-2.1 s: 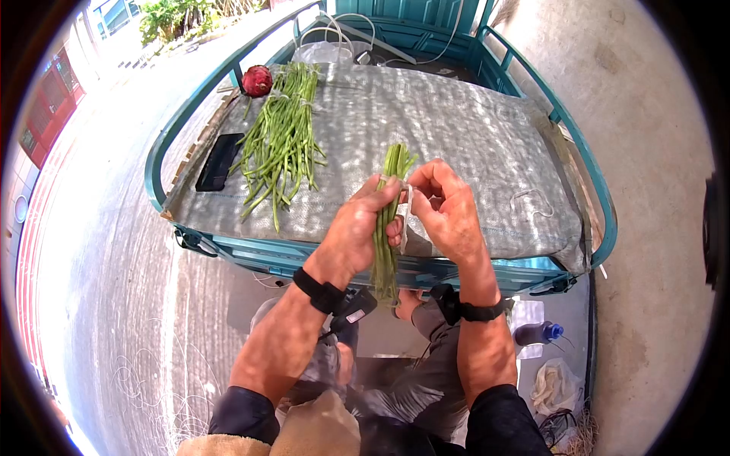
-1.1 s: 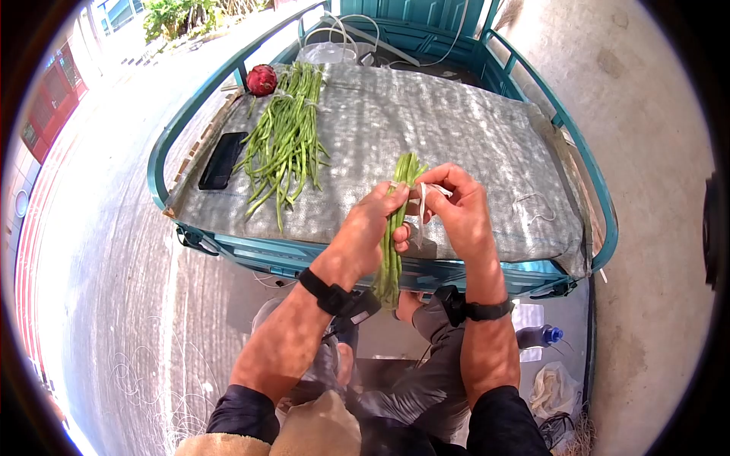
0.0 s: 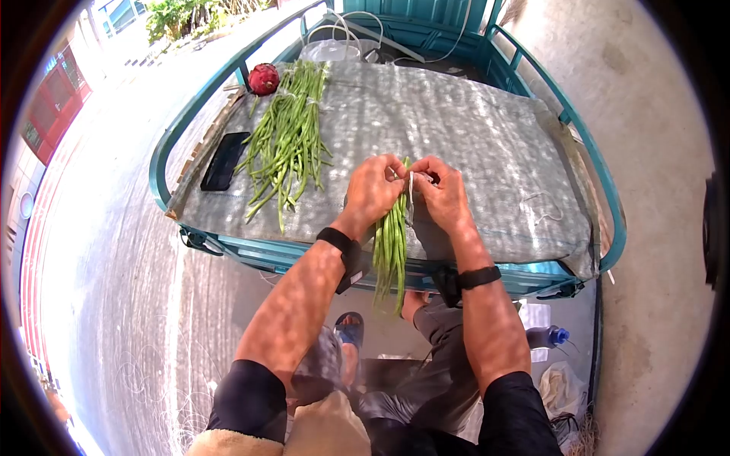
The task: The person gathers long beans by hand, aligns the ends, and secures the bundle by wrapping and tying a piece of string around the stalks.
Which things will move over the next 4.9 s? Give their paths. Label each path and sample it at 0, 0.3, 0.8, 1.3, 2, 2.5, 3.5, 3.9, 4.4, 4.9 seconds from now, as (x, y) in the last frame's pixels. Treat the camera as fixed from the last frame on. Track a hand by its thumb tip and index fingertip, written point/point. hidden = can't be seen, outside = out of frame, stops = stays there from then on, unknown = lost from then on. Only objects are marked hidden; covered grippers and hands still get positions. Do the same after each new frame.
left hand: (401, 180)/(398, 173) (400, 178)/(397, 176) (396, 177)/(396, 176) (395, 176)/(389, 173) (397, 178)/(394, 171) (397, 178)/(396, 167) (387, 170)/(384, 166) (385, 171)/(381, 169) (381, 174)/(379, 172) (373, 177)/(374, 169)
right hand: (415, 177)/(413, 173) (414, 178)/(412, 174) (408, 180)/(408, 176) (407, 181)/(408, 176) (408, 180)/(410, 173) (408, 180)/(412, 175) (416, 185)/(421, 182) (419, 188)/(424, 188) (452, 183)/(453, 174) (422, 187)/(430, 185)

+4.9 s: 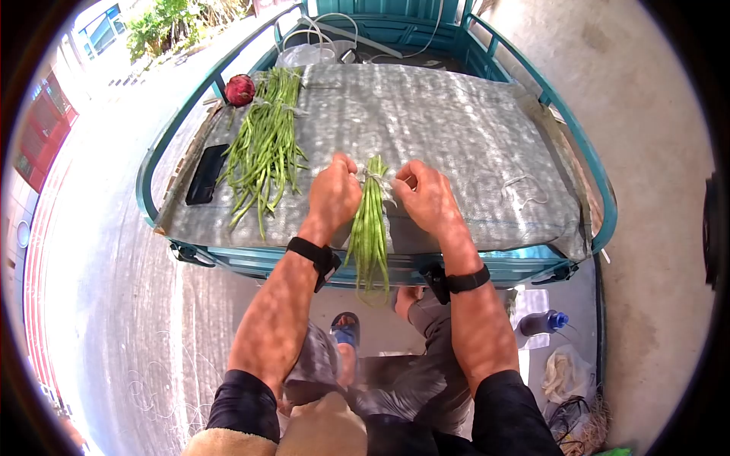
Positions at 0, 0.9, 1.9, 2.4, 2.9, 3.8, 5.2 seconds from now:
small bundle of green long beans: (370, 217) (382, 202) (414, 190) (417, 188) (374, 193) (363, 201) (364, 208)
piece of white string: (375, 177) (392, 157) (459, 134) (457, 132) (376, 133) (368, 140) (372, 144)
piece of white string: (525, 186) (525, 186) (525, 186) (525, 186) (525, 186) (519, 185) (398, 200)
left hand: (348, 176)/(349, 168) (355, 162)/(368, 172) (424, 211)/(408, 190) (417, 204)/(416, 218) (380, 181)/(388, 197) (366, 174)/(375, 189) (372, 179)/(378, 198)
right hand: (396, 181)/(405, 179) (378, 189)/(372, 161) (441, 150)/(438, 135) (440, 148)/(439, 131) (418, 156)/(424, 148) (531, 188)/(530, 177) (411, 197)/(410, 192)

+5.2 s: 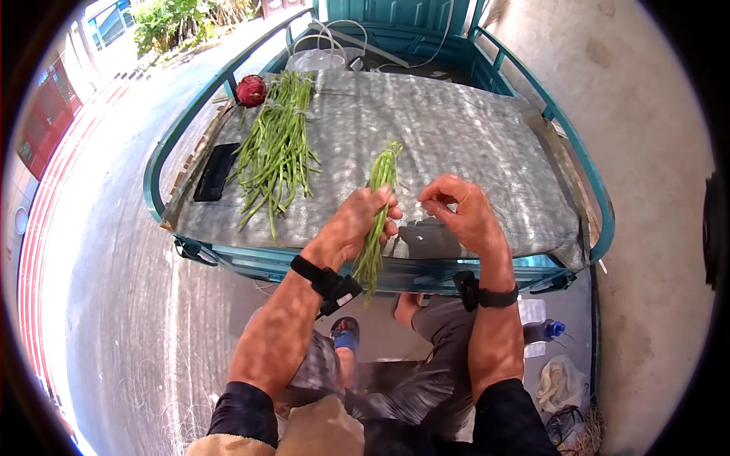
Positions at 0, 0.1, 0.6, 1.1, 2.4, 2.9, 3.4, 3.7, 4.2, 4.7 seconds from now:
small bundle of green long beans: (379, 213) (378, 214) (384, 220) (392, 213) (417, 214) (423, 225) (373, 191) (377, 186) (368, 197) (373, 202)
piece of white string: (390, 152) (392, 153) (406, 157) (423, 166) hidden (488, 213) (420, 133) (428, 132) (414, 150) (410, 163)
piece of white string: (413, 206) (407, 209) (403, 210) (411, 210) (420, 200) (429, 220) (387, 181) (381, 174) (375, 187) (378, 195)
left hand: (388, 185)/(393, 204) (388, 186)/(394, 206) (398, 198)/(402, 212) (407, 210)/(404, 221) (404, 227)/(401, 213) (413, 235)/(408, 224) (388, 181)/(393, 195) (381, 174)/(395, 195) (385, 185)/(384, 204) (380, 205)/(367, 207)
right hand: (427, 203)/(425, 199) (421, 204)/(420, 199) (413, 197)/(412, 195) (422, 197)/(423, 191) (400, 182)/(410, 176) (387, 160)/(397, 150) (423, 181)/(415, 186) (393, 187)/(374, 170) (394, 193)/(391, 201) (392, 197)/(396, 211)

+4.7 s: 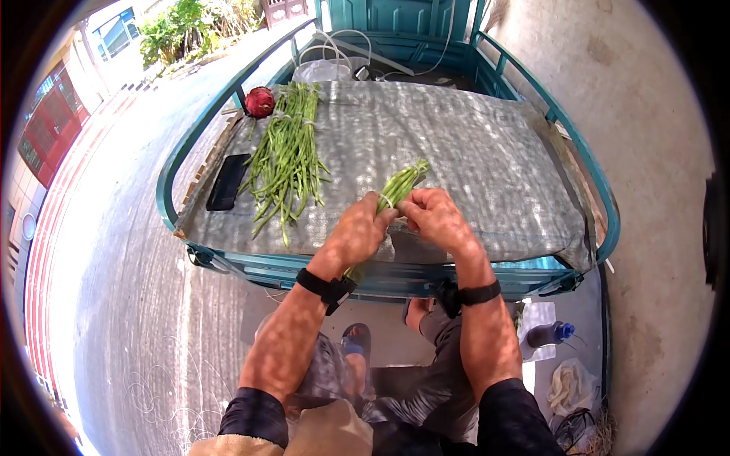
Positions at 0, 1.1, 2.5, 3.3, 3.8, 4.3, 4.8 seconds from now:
small bundle of green long beans: (383, 209) (420, 220) (370, 206) (381, 213) (385, 216) (386, 226) (386, 224)
piece of white string: (388, 202) (416, 210) (382, 203) (391, 205) (387, 207) (394, 218) (394, 217)
left hand: (390, 211)/(378, 214) (407, 229)/(403, 220) (370, 185)/(374, 200) (386, 198)/(389, 208) (381, 205)/(383, 194) (387, 218)/(383, 211) (388, 212)/(386, 209)
right hand: (402, 204)/(406, 218) (423, 193)/(424, 189) (389, 208)/(390, 200) (405, 198)/(405, 208) (405, 193)/(403, 203) (383, 193)/(383, 195) (409, 186)/(406, 183)

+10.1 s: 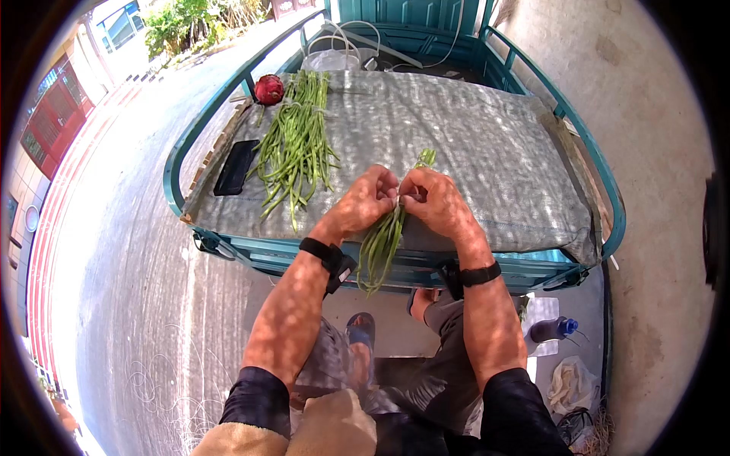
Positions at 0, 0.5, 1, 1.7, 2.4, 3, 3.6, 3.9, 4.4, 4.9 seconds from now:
left hand: (396, 202)/(396, 186) (398, 201)/(396, 186) (394, 195)/(390, 181) (394, 202)/(392, 185) (392, 204)/(391, 195) (387, 192)/(385, 190) (389, 193)/(386, 190) (386, 189)/(384, 189) (386, 185)/(383, 185) (383, 182)/(383, 185)
right hand: (407, 200)/(409, 192) (405, 201)/(407, 191) (405, 200)/(409, 195) (403, 201)/(412, 197) (403, 206)/(412, 198) (406, 204)/(410, 199) (407, 205)/(411, 199) (414, 207)/(418, 201) (417, 212)/(422, 205) (424, 211)/(424, 208)

